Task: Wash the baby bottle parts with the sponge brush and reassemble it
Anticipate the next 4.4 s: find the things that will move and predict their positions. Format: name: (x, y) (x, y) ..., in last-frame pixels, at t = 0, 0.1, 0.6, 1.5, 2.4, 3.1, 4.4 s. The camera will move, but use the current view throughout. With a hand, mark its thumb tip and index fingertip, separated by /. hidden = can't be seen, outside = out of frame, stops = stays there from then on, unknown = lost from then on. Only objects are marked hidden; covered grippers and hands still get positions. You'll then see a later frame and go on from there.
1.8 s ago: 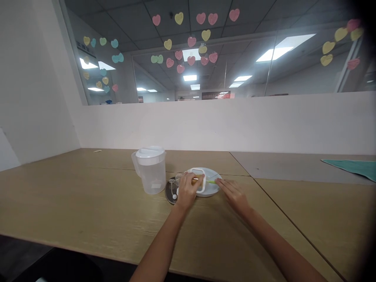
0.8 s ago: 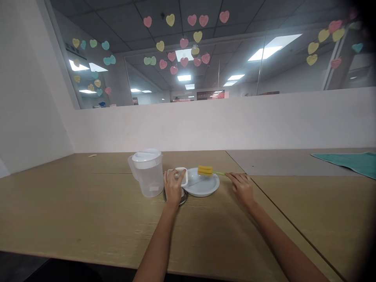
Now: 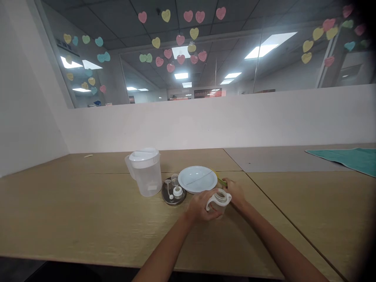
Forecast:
clear baby bottle with white handles: (216, 203) (215, 202) (211, 201) (208, 205) stops
yellow sponge brush with green handle: (222, 183) (222, 185) (214, 186) (212, 189) stops
thin wire straw brush: (199, 179) (199, 179) (199, 179) (194, 182) (206, 150) (192, 163) hidden
clear straw with weighted ball: (169, 190) (169, 190) (169, 190) (168, 185) (179, 179) (189, 179) (186, 185)
left hand: (222, 214)/(218, 189) (220, 213)/(215, 187) (214, 211)/(211, 185) (172, 188)/(171, 187) (182, 178)/(184, 175) (192, 180)/(195, 179) (191, 181)/(194, 183)
right hand: (224, 186)/(223, 181) (220, 189)/(220, 184) (216, 194)/(220, 189) (202, 177)/(199, 177) (207, 157)/(206, 151) (193, 172)/(190, 174) (186, 174)/(187, 178)

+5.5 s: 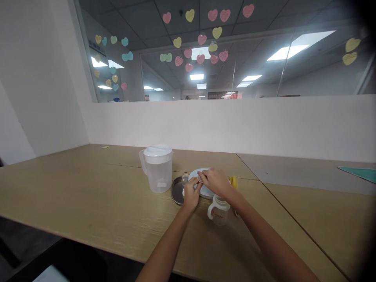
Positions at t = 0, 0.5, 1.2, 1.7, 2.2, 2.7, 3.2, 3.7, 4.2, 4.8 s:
thin wire straw brush: hidden hidden hidden (208, 165) (222, 168) (216, 175) (212, 180) (208, 186) stops
clear straw with weighted ball: (198, 184) (204, 185) (202, 183) (200, 180) (195, 183) (198, 184) (202, 183) (217, 187) (220, 175) (219, 181)
bottle nipple with white collar: (184, 193) (184, 193) (184, 193) (184, 193) hidden hidden hidden hidden (185, 184) (188, 184)
left hand: (203, 182)/(206, 184) (208, 184)/(211, 187) (204, 182)/(206, 186) (201, 181)/(205, 180) (197, 181)/(200, 183) (201, 183)/(203, 186) (205, 185)/(205, 183) (185, 182)/(186, 184) (187, 188)/(188, 187) (185, 183)/(187, 181)
right hand: (199, 173)/(204, 180) (204, 167)/(210, 178) (201, 173)/(203, 177) (202, 166)/(203, 171) (218, 162)/(220, 168) (218, 169)/(218, 167) (202, 182)/(200, 182) (217, 191)/(216, 190) (212, 168)/(211, 170) (212, 176)/(211, 177)

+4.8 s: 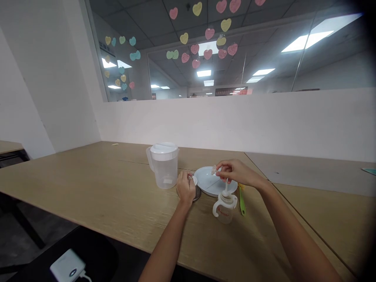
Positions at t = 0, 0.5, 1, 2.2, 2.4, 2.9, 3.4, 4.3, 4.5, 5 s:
clear straw with weighted ball: (224, 179) (223, 186) (225, 203) (227, 204) (227, 204) (227, 204) (227, 204) hidden hidden hidden
bottle nipple with white collar: (193, 180) (199, 173) (206, 174) (214, 177) (214, 176) (224, 175) (232, 172) (225, 188) (225, 190) (225, 192)
left hand: (190, 179)/(192, 177) (195, 178)/(197, 174) (201, 179)/(202, 175) (207, 183)/(209, 178) (208, 184)/(210, 179) (217, 193)/(209, 175) (231, 206)/(228, 191) (229, 203)/(219, 181) (230, 204)/(220, 181) (230, 206)/(219, 180)
right hand: (217, 173)/(216, 174) (229, 189)/(221, 184) (224, 196)/(220, 180) (215, 187)/(208, 174) (216, 185)/(209, 174) (225, 182)/(222, 176) (230, 179)/(231, 174) (231, 191)/(222, 184) (229, 186)/(222, 186) (222, 186)/(231, 189)

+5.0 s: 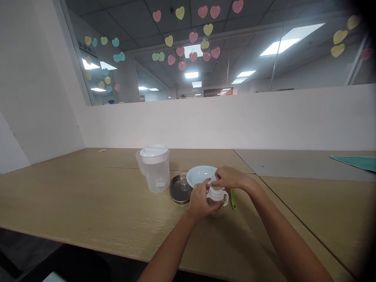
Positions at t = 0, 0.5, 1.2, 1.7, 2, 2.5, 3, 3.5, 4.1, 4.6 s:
clear bottle cap: (183, 179) (183, 179) (183, 179) (183, 179) (183, 179) (183, 179) (181, 178) (178, 181) (193, 176) (210, 173)
left hand: (222, 203)/(210, 179) (222, 203)/(212, 182) (222, 203)/(212, 181) (221, 203)/(210, 179) (222, 203)/(210, 179) (217, 200)/(209, 180) (184, 188)/(186, 175) (185, 187)/(182, 181) (197, 184)/(191, 181) (213, 198)/(198, 173)
right hand: (213, 185)/(222, 186) (213, 182)/(212, 182) (209, 179)/(210, 181) (214, 185)/(208, 179) (210, 193)/(206, 178) (206, 183)/(210, 181) (212, 194)/(207, 181) (214, 197)/(207, 179) (201, 183)/(186, 167) (210, 181)/(199, 165)

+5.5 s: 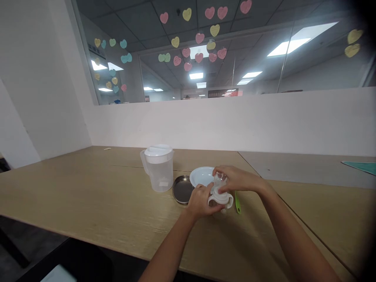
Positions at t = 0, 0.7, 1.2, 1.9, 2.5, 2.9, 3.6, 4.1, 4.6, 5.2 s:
clear bottle cap: (220, 181) (218, 188) (218, 189) (218, 187) (221, 187) (221, 187) (217, 186) (219, 185) (222, 174) (216, 180)
left hand: (225, 207)/(217, 187) (225, 206)/(215, 196) (225, 206)/(216, 196) (224, 206)/(216, 194) (226, 206)/(216, 193) (225, 206)/(218, 189) (228, 208)/(214, 199) (227, 208)/(214, 196) stops
right hand: (221, 191)/(215, 178) (223, 201)/(215, 187) (222, 202)/(215, 186) (221, 203)/(210, 186) (216, 175)/(214, 174) (220, 189)/(216, 181) (216, 194)/(218, 188) (218, 191)/(217, 185) (220, 177)/(223, 170) (215, 180)/(214, 177)

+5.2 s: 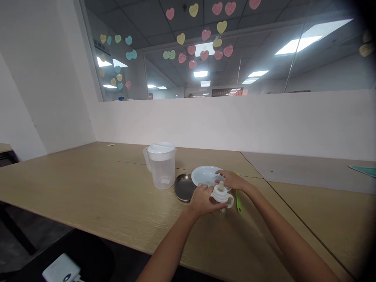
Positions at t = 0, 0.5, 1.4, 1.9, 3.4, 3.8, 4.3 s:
bottle nipple with white collar: (220, 191) (220, 194) (223, 188) (232, 173) (226, 184) (224, 175) (208, 176)
clear bottle cap: (218, 179) (205, 181) (205, 181) (205, 181) hidden hidden hidden
left hand: (228, 207)/(216, 194) (226, 205)/(217, 196) (227, 206)/(217, 197) (228, 208)/(218, 191) (228, 208)/(219, 187) (227, 202)/(216, 183) (210, 187)/(206, 174)
right hand: (217, 179)/(216, 176) (216, 190)/(215, 189) (225, 181)/(223, 187) (232, 164)/(228, 168) (215, 175)/(219, 179) (218, 161)/(216, 170) (203, 176)/(199, 171)

